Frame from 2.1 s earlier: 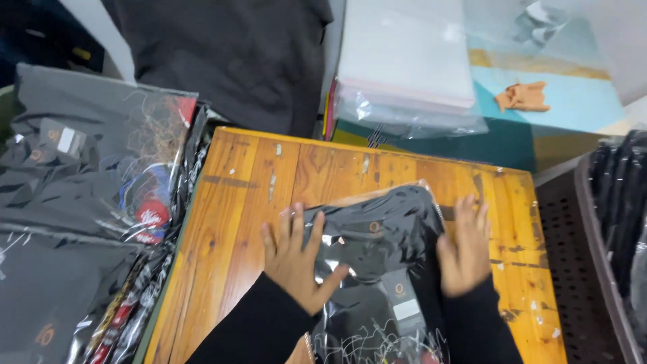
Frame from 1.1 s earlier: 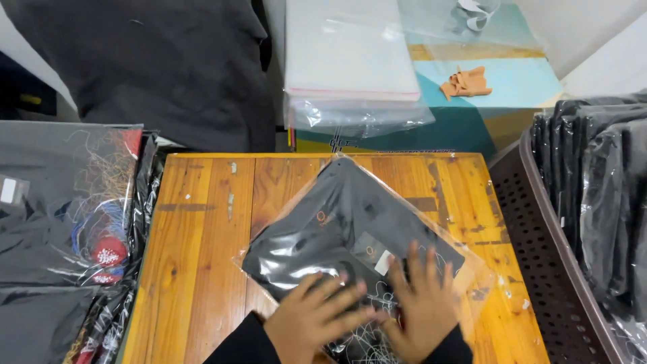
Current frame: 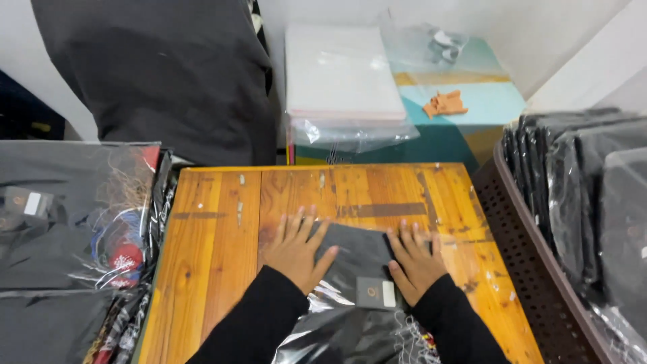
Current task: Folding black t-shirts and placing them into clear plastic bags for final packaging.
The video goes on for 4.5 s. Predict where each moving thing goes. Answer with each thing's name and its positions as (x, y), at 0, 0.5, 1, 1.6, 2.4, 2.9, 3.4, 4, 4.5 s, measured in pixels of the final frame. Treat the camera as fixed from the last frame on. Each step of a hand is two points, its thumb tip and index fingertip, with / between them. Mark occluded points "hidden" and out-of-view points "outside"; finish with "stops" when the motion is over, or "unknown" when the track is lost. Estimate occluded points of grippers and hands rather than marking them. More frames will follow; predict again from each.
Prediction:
bagged black t-shirt with white and red print: (359, 298) (366, 307) (371, 320) (375, 319) (418, 304) (384, 248) (419, 182) (372, 259) (366, 270)
left hand: (336, 249)/(332, 217) (282, 267)/(268, 267) (293, 323)/(274, 337) (410, 232)/(399, 219) (453, 221)/(447, 225) (357, 144)/(357, 138) (322, 148)/(326, 153) (285, 280)/(303, 256) (361, 226)/(355, 194)
right hand: (392, 261)/(392, 228) (487, 292)/(488, 287) outside outside (515, 348)/(505, 319) (500, 227)/(491, 214) (527, 215)/(513, 193) (465, 309)/(457, 274) (397, 225)/(409, 198)

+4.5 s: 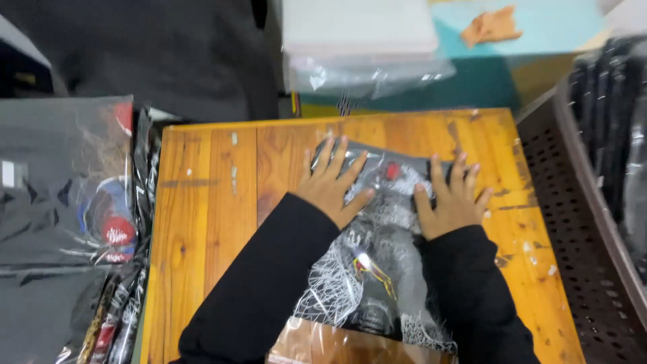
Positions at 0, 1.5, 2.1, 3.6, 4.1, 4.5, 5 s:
bagged black t-shirt with white and red print: (376, 248) (390, 204) (384, 204) (386, 194) (390, 195) (389, 199) (373, 223)
left hand: (372, 198)/(366, 159) (336, 361)/(369, 324) outside/(347, 336) outside/(332, 340) outside/(360, 332) (350, 354)/(354, 345) (244, 327)/(256, 335)
right hand: (416, 194)/(432, 161) (419, 330)/(412, 301) outside/(352, 340) (363, 345)/(354, 339) outside unknown

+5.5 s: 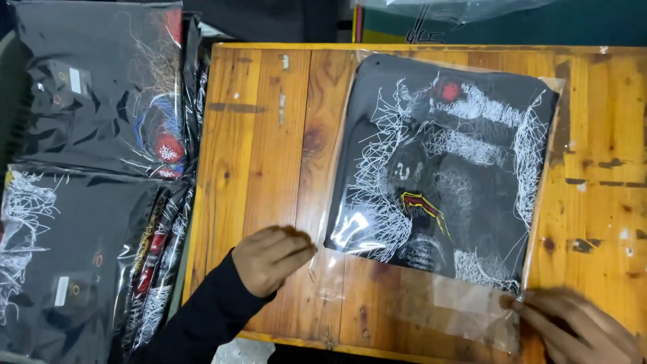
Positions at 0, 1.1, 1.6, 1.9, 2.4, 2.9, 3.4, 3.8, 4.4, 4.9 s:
bagged black t-shirt with white and red print: (440, 177) (435, 172) (435, 171) (435, 168) (435, 170) (437, 169) (433, 165) (435, 165) (436, 165) (446, 167)
left hand: (304, 253)/(315, 249) (316, 257)/(322, 250) (313, 262)/(318, 257) (312, 253)/(317, 248) (315, 242)/(320, 239) (318, 237)/(322, 236) (317, 224)/(317, 225) (322, 223)/(317, 222) (327, 225)/(315, 207) (329, 226)/(325, 207)
right hand: (530, 329)/(519, 305) (533, 303)/(533, 296) (537, 307)/(534, 305) (533, 303)/(533, 294) (536, 300)/(532, 293) (539, 299)/(537, 287) (532, 282)/(530, 272) (527, 279)/(526, 277) (520, 272)/(525, 286) (566, 269)/(578, 264)

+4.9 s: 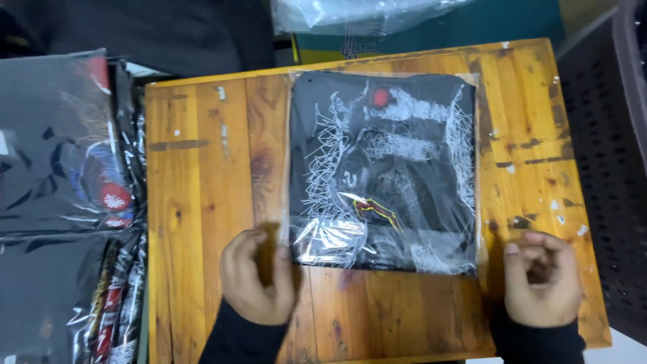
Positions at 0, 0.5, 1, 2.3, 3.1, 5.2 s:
bagged black t-shirt with white and red print: (383, 172) (383, 165) (380, 174) (440, 165) (368, 238) (110, 267)
left hand: (283, 249)/(277, 230) (357, 236)/(355, 187) (314, 219)/(279, 174) (288, 185)/(252, 138) (365, 189)/(350, 133) (25, 216)/outside
right hand: (512, 244)/(521, 238) (420, 233)/(421, 189) (531, 236)/(533, 204) (557, 165)/(549, 139) (411, 178)/(435, 140) (207, 301)/(202, 257)

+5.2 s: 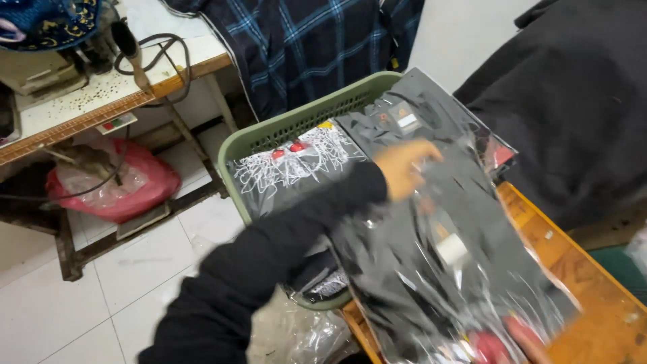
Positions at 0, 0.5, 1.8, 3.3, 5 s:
bagged black t-shirt with white and red print: (445, 253) (326, 201) (336, 201) hidden hidden
left hand: (414, 176)/(437, 159) (291, 140)/(308, 130) (311, 144)/(295, 152) (504, 300)/(532, 267) unknown
right hand: (481, 340)/(489, 311) (345, 250)/(355, 224) (308, 296)/(328, 230) outside outside

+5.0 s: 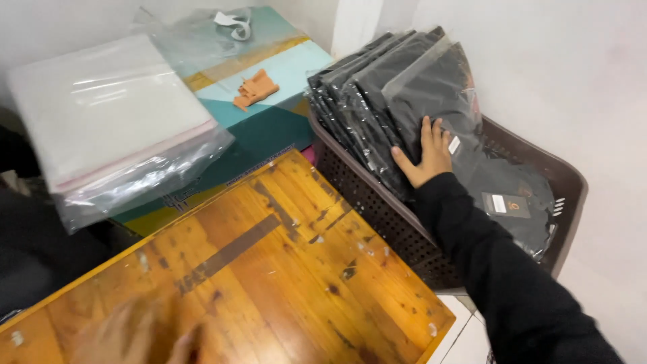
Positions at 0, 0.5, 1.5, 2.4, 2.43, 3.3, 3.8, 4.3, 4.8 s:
bagged black t-shirt with orange and red print: (437, 111) (444, 118) (451, 129) (297, 284) (286, 291) outside outside outside outside
right hand: (393, 150)/(427, 115) (456, 132)/(461, 114) (489, 93)/(493, 108) (366, 230)/(380, 235) (357, 237)/(367, 239) (213, 254)/(214, 251) (186, 286)/(178, 276) (206, 270)/(195, 275) (267, 272)/(252, 260)

